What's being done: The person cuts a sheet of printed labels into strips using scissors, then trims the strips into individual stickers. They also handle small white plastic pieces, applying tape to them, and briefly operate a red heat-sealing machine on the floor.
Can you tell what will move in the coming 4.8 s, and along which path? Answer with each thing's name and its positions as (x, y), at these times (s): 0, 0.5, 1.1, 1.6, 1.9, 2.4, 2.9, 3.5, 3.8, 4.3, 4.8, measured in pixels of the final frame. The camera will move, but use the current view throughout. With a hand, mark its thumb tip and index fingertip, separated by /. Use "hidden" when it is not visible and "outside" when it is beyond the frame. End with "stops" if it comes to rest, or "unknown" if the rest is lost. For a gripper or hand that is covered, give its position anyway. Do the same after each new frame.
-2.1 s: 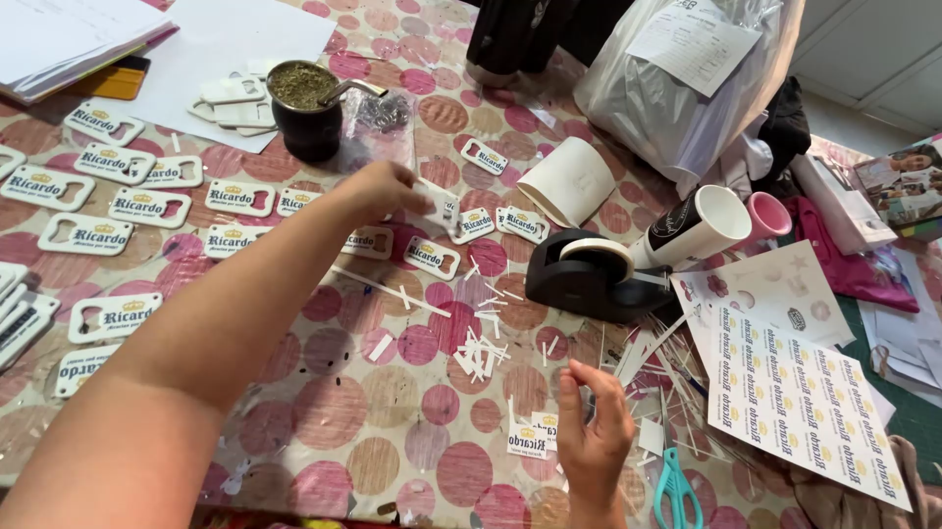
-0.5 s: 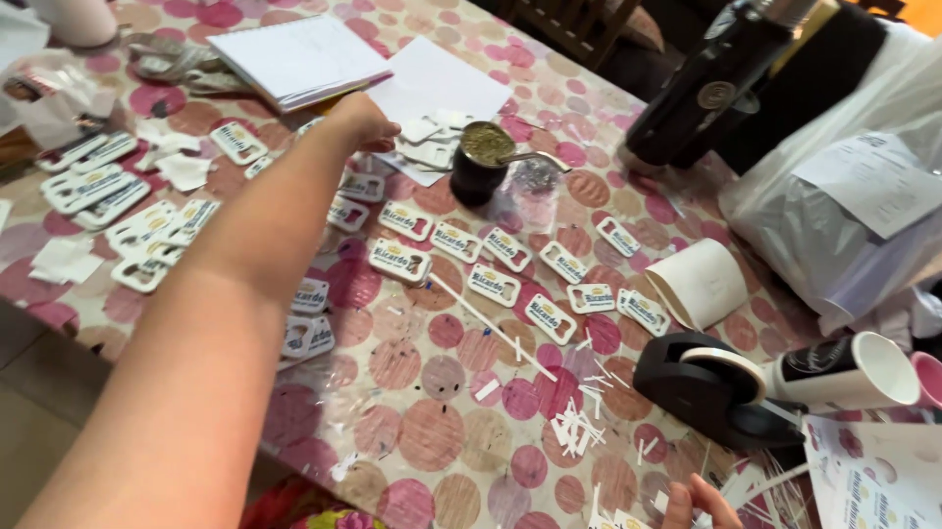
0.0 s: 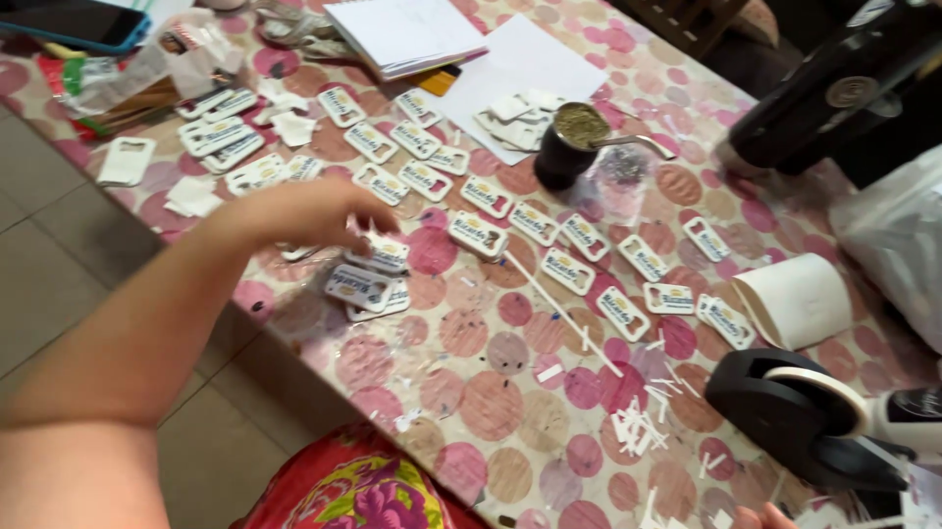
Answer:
white plastic bottle opener: (358, 287) (460, 360) (604, 463) (660, 481) (658, 476) (655, 481) (660, 493) stops
small cut Ricardo label: outside outside outside outside outside (670, 514) (644, 493) stops
left hand: (364, 256)/(393, 232) (346, 290)/(350, 292) (579, 463)/(600, 441) (638, 482)/(660, 459) (633, 484)/(663, 452) (626, 491)/(668, 461) (629, 497)/(665, 478) (635, 497)/(666, 473) (636, 499)/(666, 475) (637, 512)/(678, 474) (639, 499)/(678, 476)

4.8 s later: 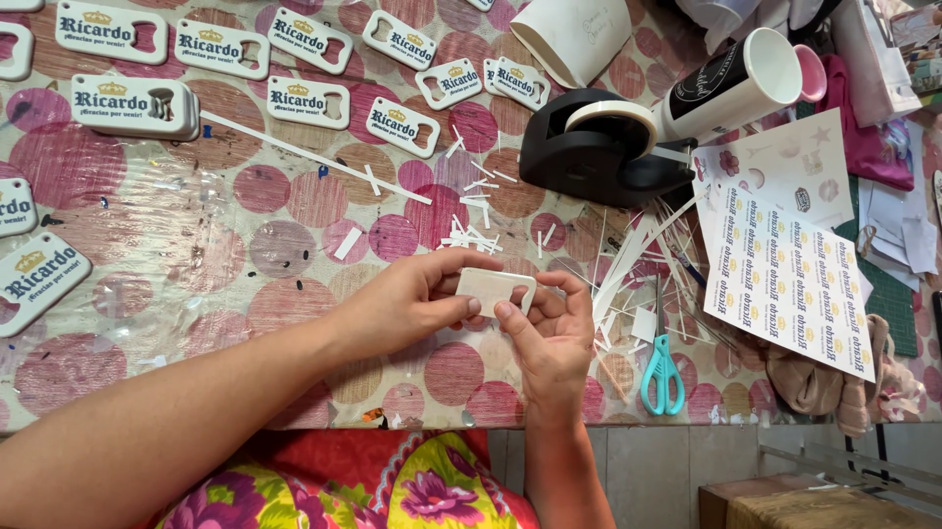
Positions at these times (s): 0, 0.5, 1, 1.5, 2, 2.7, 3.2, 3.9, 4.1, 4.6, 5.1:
white plastic bottle opener: (496, 292) (495, 292) (493, 289) (492, 288) (494, 293) (496, 292) (501, 291) (584, 183) (580, 187) (569, 201) (554, 218)
small cut Ricardo label: (484, 292) (483, 292) (482, 289) (482, 288) (482, 292) (485, 291) (492, 288) hidden hidden hidden (536, 216)
small piece of tape: hidden hidden hidden hidden hidden hidden hidden hidden (702, 153) (702, 166) (583, 254)
left hand: (479, 307)/(508, 264) (479, 307)/(506, 265) (476, 301)/(502, 260) (476, 301)/(501, 261) (477, 302)/(504, 265) (478, 286)/(500, 266) (482, 291)/(489, 290) (584, 170)/(593, 158) (622, 182)/(617, 172) (638, 182)/(639, 172) (536, 229)/(539, 216)
right hand: (501, 305)/(542, 275) (500, 305)/(540, 276) (496, 310)/(540, 273) (498, 307)/(541, 273) (500, 305)/(539, 273) (499, 298)/(541, 268) (501, 301)/(547, 271) (686, 147)/(688, 148) (727, 156)/(727, 161) (710, 173)/(708, 170) (584, 251)/(587, 244)

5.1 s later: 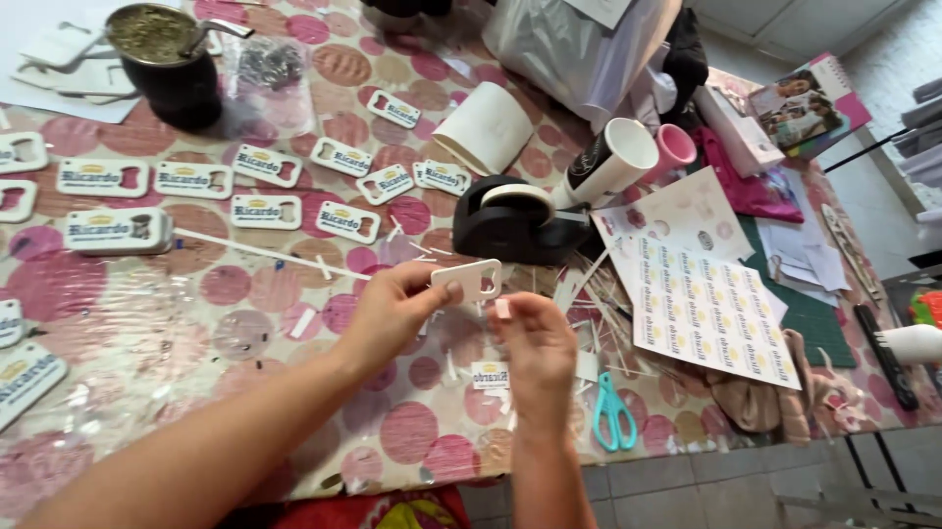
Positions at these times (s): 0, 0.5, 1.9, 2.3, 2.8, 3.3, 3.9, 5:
white plastic bottle opener: (467, 281) (464, 285) (456, 317) (465, 328) (426, 318) outside (10, 47) hidden
white plastic bottle opener: (24, 382) (24, 382) (24, 382) (24, 382) (24, 382) (24, 382) (24, 382) (365, 341)
small cut Ricardo label: (458, 282) hidden (450, 316) hidden hidden hidden hidden hidden
small piece of tape: (502, 309) (474, 291) hidden hidden hidden hidden hidden hidden
left hand: (458, 293)/(461, 282) (457, 298)/(462, 290) (460, 320)/(463, 320) (468, 331)/(470, 330) (417, 320)/(423, 309) outside outside (364, 365)/(378, 313)
right hand: (501, 306)/(504, 299) (472, 298)/(470, 300) (468, 327)/(463, 300) (472, 328)/(475, 320) (443, 336)/(453, 300) (461, 328)/(468, 312) (465, 312)/(471, 308) (526, 382)/(525, 365)

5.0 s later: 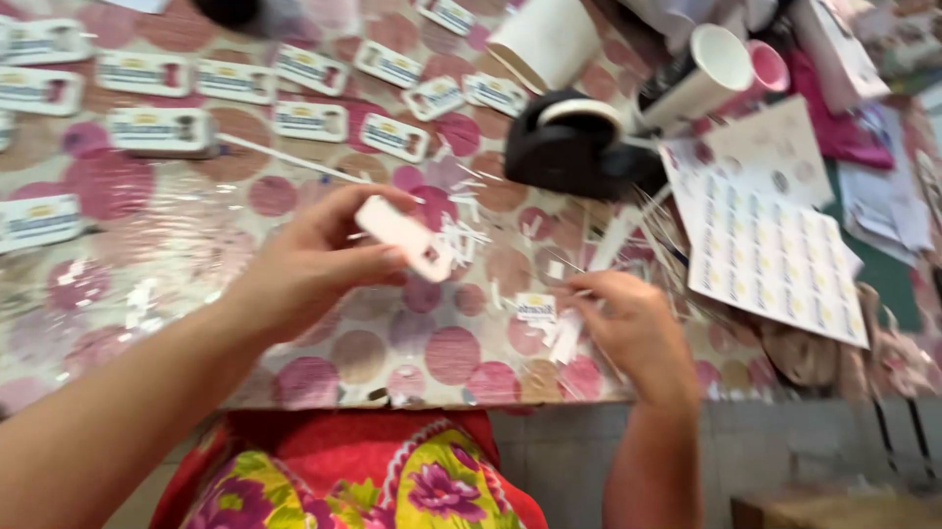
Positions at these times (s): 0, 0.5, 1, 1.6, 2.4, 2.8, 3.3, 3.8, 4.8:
white plastic bottle opener: (403, 238) (492, 256) (490, 265) (493, 270) stops
small cut Ricardo label: (534, 307) (534, 301) (531, 279) (487, 271) stops
left hand: (403, 262)/(417, 211) (477, 287)/(491, 230) (478, 284)/(497, 235) (478, 282)/(500, 255) (480, 270)/(499, 245) (480, 266)/(498, 247) (476, 256)/(496, 243) (485, 277)/(501, 255) (482, 278)/(503, 248)
right hand: (565, 303)/(564, 286) (552, 309)/(545, 297) (526, 288)/(536, 265) (492, 278)/(497, 270) (497, 287)/(538, 257) stops

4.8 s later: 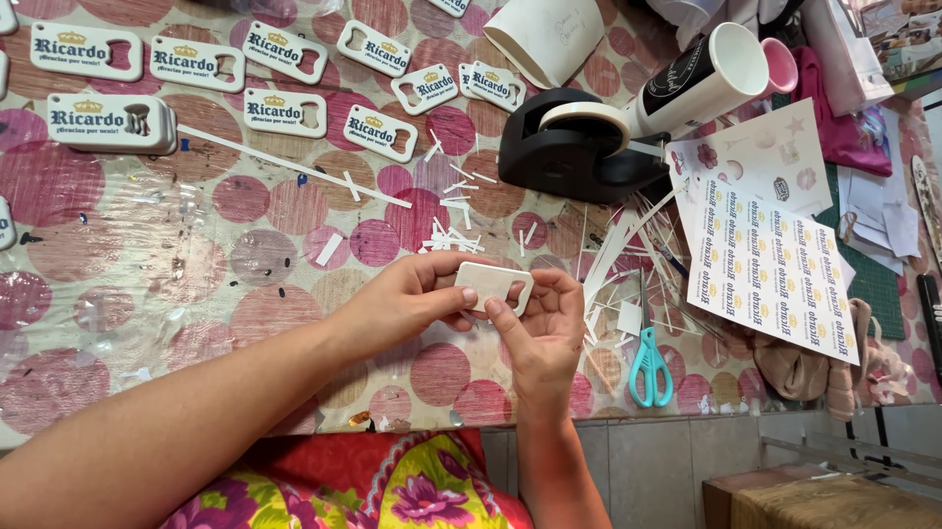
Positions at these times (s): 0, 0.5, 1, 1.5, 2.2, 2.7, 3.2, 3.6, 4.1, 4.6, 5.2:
white plastic bottle opener: (493, 288) (493, 289) (492, 289) (492, 289) (507, 289) hidden hidden hidden (539, 209) (542, 211) (543, 235)
small cut Ricardo label: (483, 287) (483, 287) (480, 289) (482, 289) (500, 287) hidden hidden hidden (530, 210) (531, 221) (532, 236)
small piece of tape: hidden hidden hidden hidden hidden hidden (656, 152) (705, 161) (548, 225) (545, 223) hidden
left hand: (477, 295)/(500, 261) (475, 295)/(496, 264) (461, 259)/(490, 270) (476, 285)/(495, 268) (499, 288)/(504, 287) (563, 177)/(570, 155) (625, 167)/(608, 167) (628, 181)/(635, 176) (531, 212)/(529, 209) (535, 225)/(539, 209) (531, 228)/(532, 231)
right hand: (491, 302)/(537, 271) (514, 296)/(539, 271) (505, 295)/(538, 272) (504, 294)/(536, 271) (509, 299)/(551, 273) (633, 139)/(629, 141) (669, 167)/(670, 162) (724, 174)/(715, 157) (549, 233)/(545, 230) (542, 224)/(536, 229) (545, 269)/(543, 262)

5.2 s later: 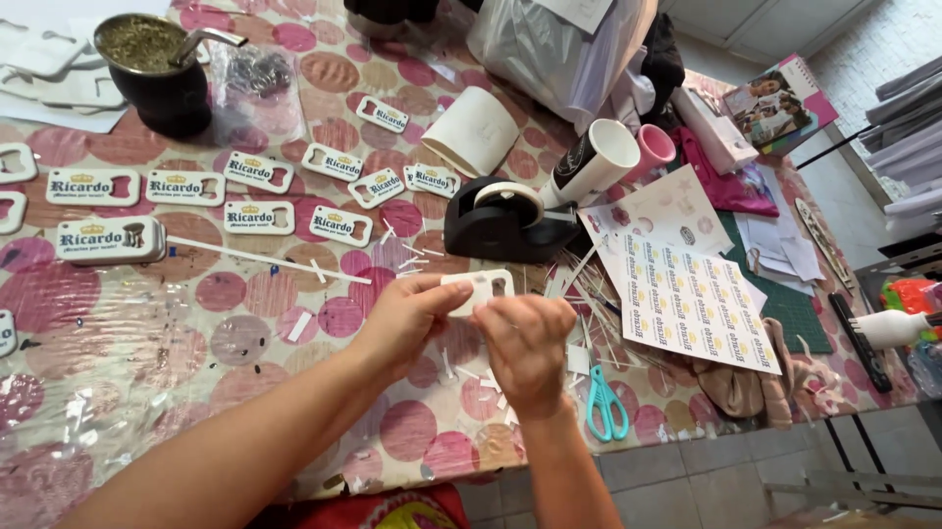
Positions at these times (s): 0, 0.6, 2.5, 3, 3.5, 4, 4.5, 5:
white plastic bottle opener: (7, 332) (7, 332) (7, 332) (12, 340) (98, 317) (372, 396) (192, 371) hidden
left hand: (469, 287)/(471, 290) (475, 312)/(476, 313) outside outside (32, 367)/(52, 275) (364, 428)/(378, 376) (216, 393)/(244, 320) (260, 416)/(280, 315)
right hand: (480, 316)/(477, 311) (476, 338)/(484, 295) unknown

